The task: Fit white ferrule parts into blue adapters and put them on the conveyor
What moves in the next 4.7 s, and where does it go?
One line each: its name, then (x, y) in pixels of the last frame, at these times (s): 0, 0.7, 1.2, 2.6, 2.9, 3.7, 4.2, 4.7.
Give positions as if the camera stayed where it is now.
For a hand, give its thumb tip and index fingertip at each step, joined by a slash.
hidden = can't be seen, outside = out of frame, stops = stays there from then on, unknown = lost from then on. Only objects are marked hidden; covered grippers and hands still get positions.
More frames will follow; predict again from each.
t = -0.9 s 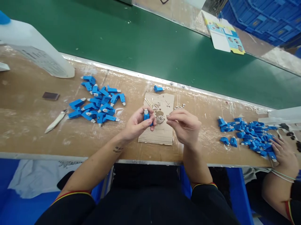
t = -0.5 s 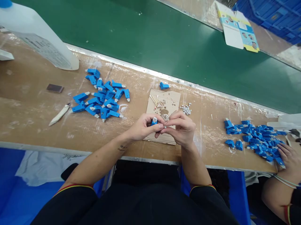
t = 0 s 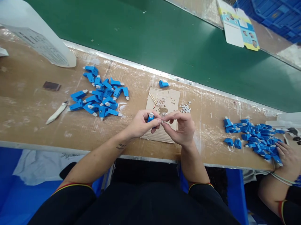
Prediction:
blue plastic adapter: (150, 118) (145, 108) (153, 112) (144, 104) (144, 104) (161, 120) stops
small white ferrule: (162, 121) (168, 117) (175, 118) (168, 116) (168, 116) (169, 118) (166, 118) (165, 118)
left hand: (169, 124)/(160, 124) (149, 105)/(152, 102) (158, 111)/(156, 104) (147, 104)/(141, 97) (146, 104)/(141, 98) (163, 120)/(161, 113) (165, 123)/(162, 115) (166, 124)/(162, 116)
right hand: (161, 123)/(169, 121) (170, 118)/(172, 113) (173, 119)/(189, 114) (171, 118)/(172, 114) (171, 117)/(171, 114) (170, 120)/(184, 115) (165, 120)/(180, 117) (164, 120)/(178, 119)

